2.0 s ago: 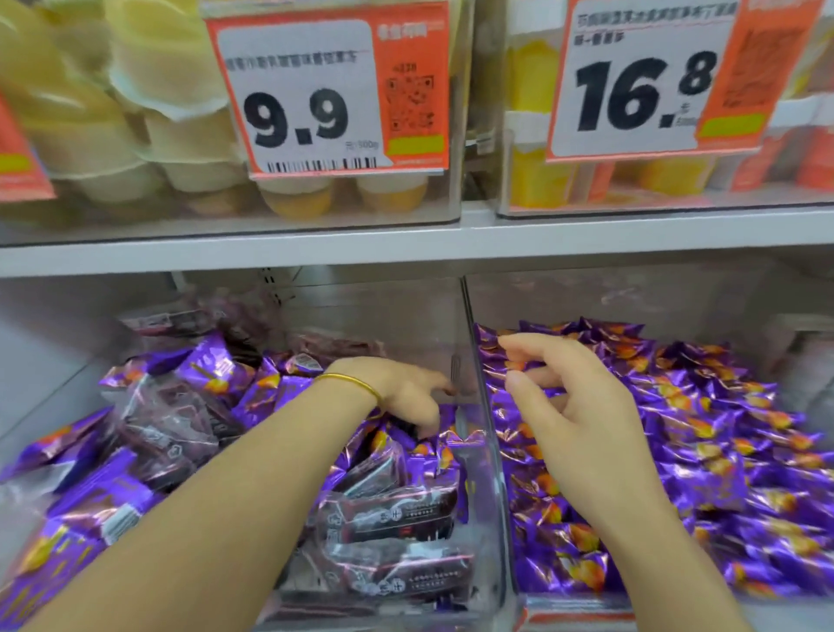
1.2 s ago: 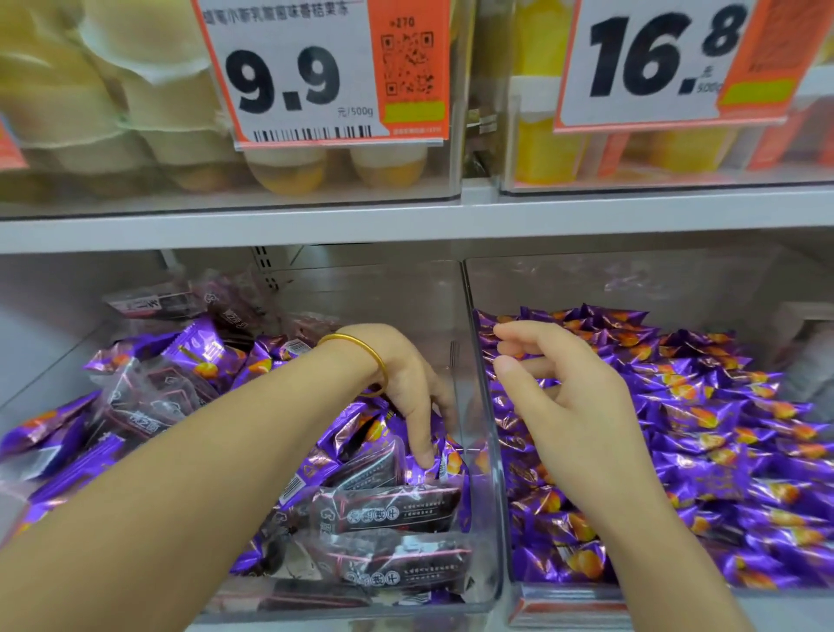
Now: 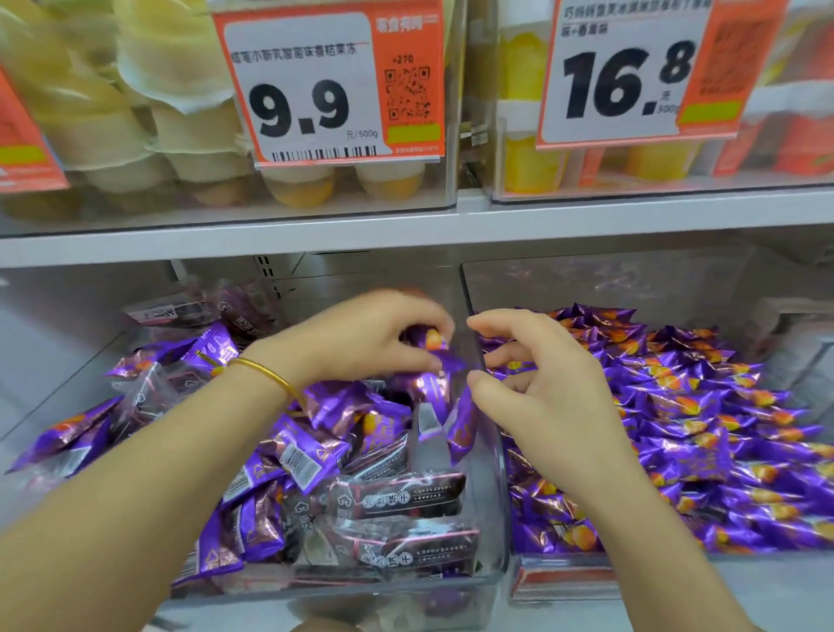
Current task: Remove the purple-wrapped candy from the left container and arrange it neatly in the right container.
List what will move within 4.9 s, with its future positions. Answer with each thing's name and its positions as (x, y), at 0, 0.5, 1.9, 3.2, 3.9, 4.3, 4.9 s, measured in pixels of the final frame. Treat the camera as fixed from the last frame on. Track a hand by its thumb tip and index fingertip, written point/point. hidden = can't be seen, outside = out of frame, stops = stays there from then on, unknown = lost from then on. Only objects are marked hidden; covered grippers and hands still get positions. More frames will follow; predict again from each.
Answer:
bunch of purple-wrapped candies: (430, 371) (404, 339) (437, 319) (699, 387) (708, 389) (790, 378) (758, 395)
left hand: (447, 365)/(450, 342) (412, 316)/(399, 297) (407, 317)/(410, 290) (649, 369)/(678, 340) (655, 380)/(680, 348) (669, 388)/(690, 336) (660, 388)/(657, 367)
right hand: (468, 376)/(462, 326) (419, 365)/(439, 330) (461, 354)/(460, 288) (719, 494)/(712, 453) (721, 500)/(756, 454) (746, 364)/(758, 350) (787, 394)/(754, 371)

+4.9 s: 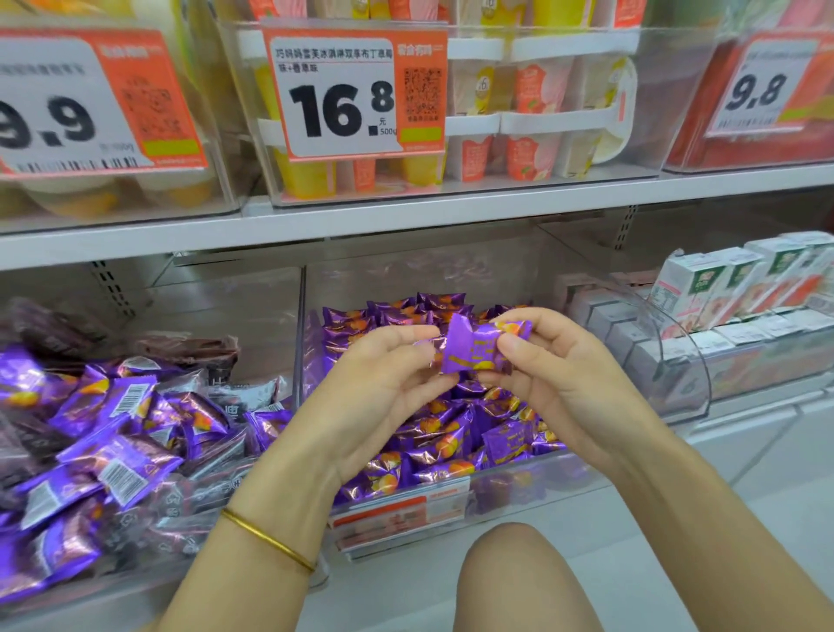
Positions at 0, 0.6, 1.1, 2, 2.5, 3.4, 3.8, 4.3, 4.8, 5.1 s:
bunch of purple-wrapped candies: (480, 345) (549, 365) (547, 412) (544, 424) hidden hidden hidden hidden hidden hidden
pair of purple-wrapped candies: (267, 427) (267, 427) (267, 427) (267, 427) (267, 427) (251, 411) (214, 367) (258, 304) (220, 327) (251, 315)
left hand: (438, 352)/(445, 337) (483, 381)/(488, 385) (490, 401)/(490, 404) (487, 380)/(487, 380) (293, 375)/(287, 376) (260, 393)/(258, 401) (208, 360)/(231, 345) (217, 337)/(238, 326) (219, 322)/(238, 304) (263, 324)/(258, 296)
right hand: (501, 343)/(490, 329) (564, 359)/(559, 348) (548, 404)/(545, 395) (531, 417)/(539, 419) (311, 332)/(284, 328) (318, 321)/(295, 312) (258, 344)/(261, 306) (297, 301)/(291, 286) (278, 350)/(232, 329) (294, 318)/(285, 276)

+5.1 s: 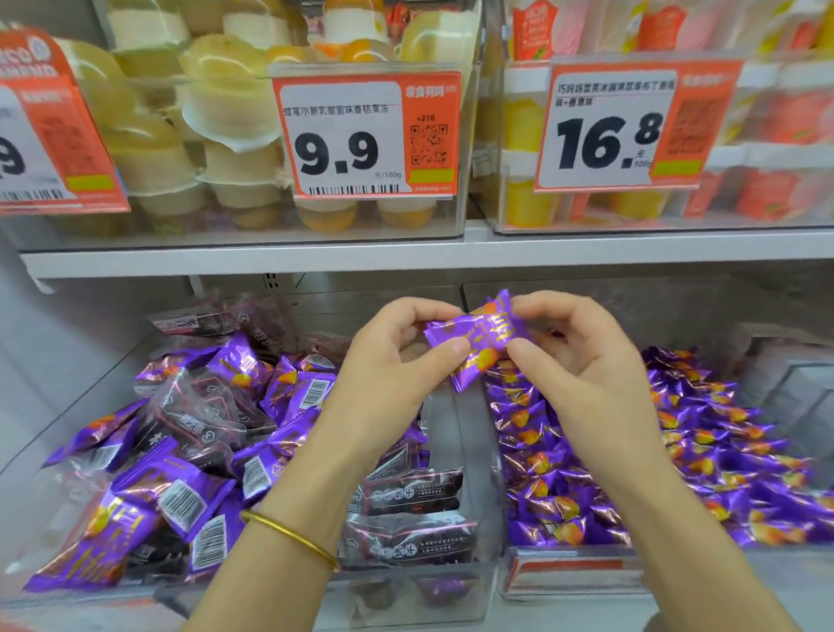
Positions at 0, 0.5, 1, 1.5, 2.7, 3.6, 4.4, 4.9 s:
pair of purple-wrapped candies: (478, 339) (672, 326) (656, 337) (638, 341) hidden hidden hidden hidden
bunch of purple-wrapped candies: hidden hidden hidden hidden (438, 442) (406, 349) (476, 357) (489, 375)
left hand: (465, 345)/(465, 318) (559, 325)/(561, 296) (542, 331)/(569, 310) (538, 325)/(561, 307) (425, 451)/(426, 451) (407, 345)/(404, 310) (411, 435)/(423, 432) (442, 624)/(481, 561)
right hand: (504, 344)/(506, 302) (667, 336)/(688, 304) (655, 348)/(662, 318) (641, 354)/(637, 332) (476, 360)/(460, 337) (413, 375)/(430, 339) (487, 364)/(496, 340) (502, 378)/(509, 357)

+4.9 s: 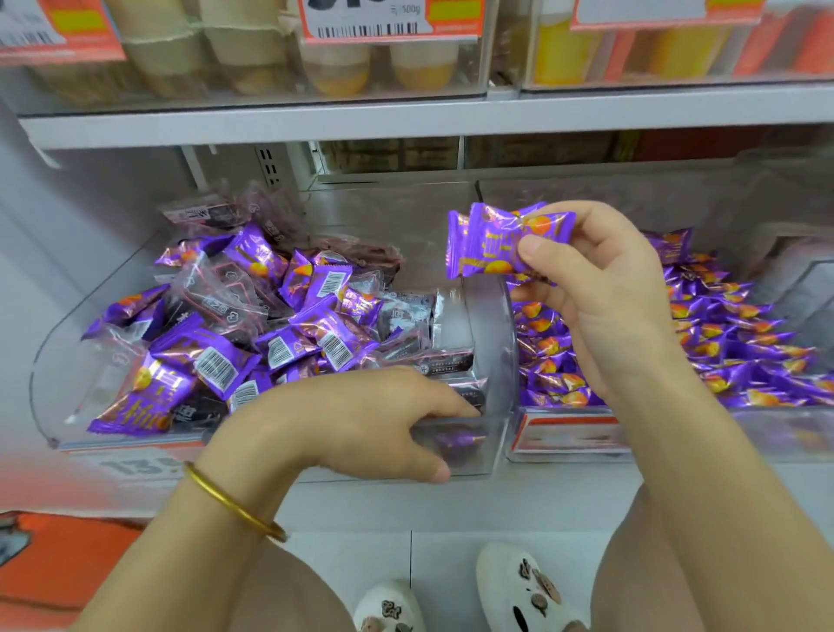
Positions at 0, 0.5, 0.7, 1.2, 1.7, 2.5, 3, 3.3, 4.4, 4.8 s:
bunch of purple-wrapped candies: (508, 241) (506, 244) (509, 241) (507, 240) (622, 237) (690, 251) (675, 249) (668, 246) hidden hidden
purple-wrapped candy: (459, 443) (455, 436) (472, 418) (433, 313) (559, 249) hidden hidden hidden hidden hidden
left hand: (455, 466)/(491, 422) (446, 435)/(468, 431) (446, 436)/(444, 415) (413, 299)/(431, 284) (523, 220)/(557, 203) (567, 220)/(600, 202) (563, 224)/(599, 208) (561, 219)/(596, 206) (350, 337)/(325, 295) (327, 327)/(305, 295)
right hand: (521, 243)/(530, 221) (521, 242)/(531, 223) (525, 241)/(532, 221) (537, 240)/(531, 226) (639, 250)/(658, 215) (696, 260)/(714, 234) (693, 277)/(675, 237) (685, 287)/(661, 248) (339, 285)/(357, 271) (358, 276)/(363, 273)

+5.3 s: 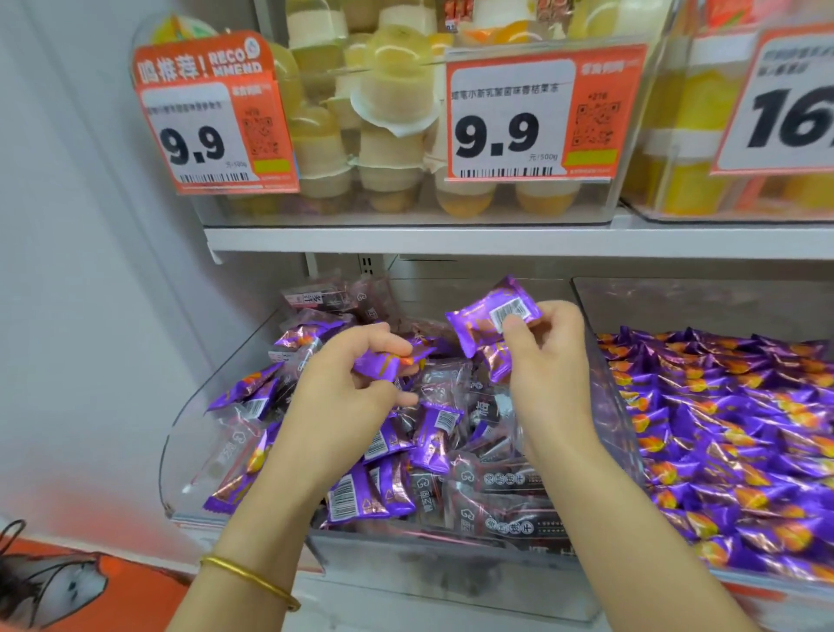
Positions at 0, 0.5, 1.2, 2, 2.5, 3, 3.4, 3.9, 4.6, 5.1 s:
bunch of purple-wrapped candies: (493, 319) (444, 341) (417, 370) (489, 375) (734, 368) outside outside outside hidden hidden
left hand: (386, 385)/(416, 352) (401, 362)/(399, 322) (389, 357)/(398, 342) (495, 396)/(489, 343) (763, 419)/(714, 302) (735, 375)/(784, 328) (731, 382)/(769, 354) (719, 360)/(774, 342) (382, 402)/(400, 384) (429, 512)/(428, 411)
right hand: (509, 316)/(517, 320) (501, 323)/(509, 332) (448, 397)/(433, 382) (488, 370)/(491, 329) (738, 424)/(758, 365) outside outside outside (433, 430)/(417, 388) (447, 421)/(445, 400)

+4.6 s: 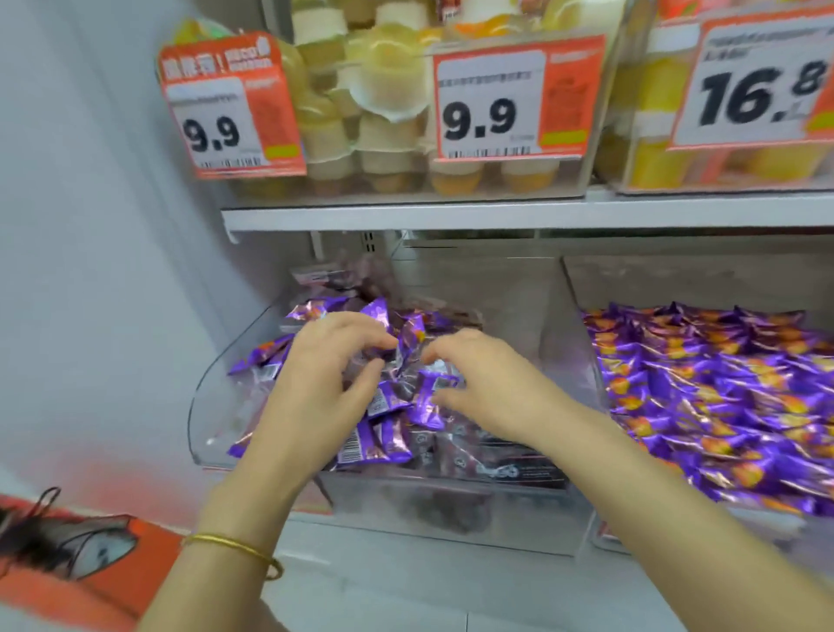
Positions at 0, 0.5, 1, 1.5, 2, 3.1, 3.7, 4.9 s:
bunch of purple-wrapped candies: (433, 395) (435, 389) (467, 355) (472, 350) (432, 349) (460, 322) (450, 324) outside
left hand: (383, 361)/(398, 346) (425, 460)/(425, 376) (422, 430)/(420, 388) (392, 349)/(398, 349) (387, 330)/(395, 317) (391, 334)/(394, 305) (398, 328)/(406, 325) (814, 325)/(764, 290)
right hand: (430, 390)/(415, 354) (443, 384)/(441, 366) (478, 354)/(459, 341) (479, 342)/(475, 332) (444, 338)/(440, 326) (488, 306)/(474, 290) (482, 315)/(458, 295) outside

